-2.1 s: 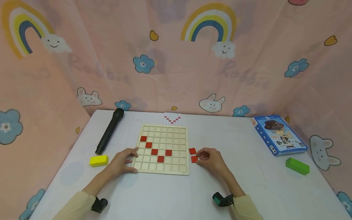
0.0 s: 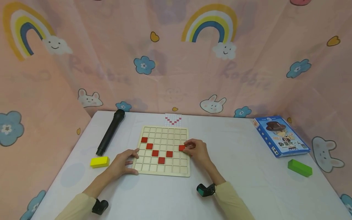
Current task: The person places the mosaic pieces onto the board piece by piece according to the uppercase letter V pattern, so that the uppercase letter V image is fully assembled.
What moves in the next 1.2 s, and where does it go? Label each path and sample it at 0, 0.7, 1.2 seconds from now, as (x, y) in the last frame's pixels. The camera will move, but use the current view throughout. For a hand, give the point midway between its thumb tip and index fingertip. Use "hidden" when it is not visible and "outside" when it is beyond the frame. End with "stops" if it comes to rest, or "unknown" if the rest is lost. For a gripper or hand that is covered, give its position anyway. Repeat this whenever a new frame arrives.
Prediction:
right hand: (189, 147) (184, 147) (196, 147)

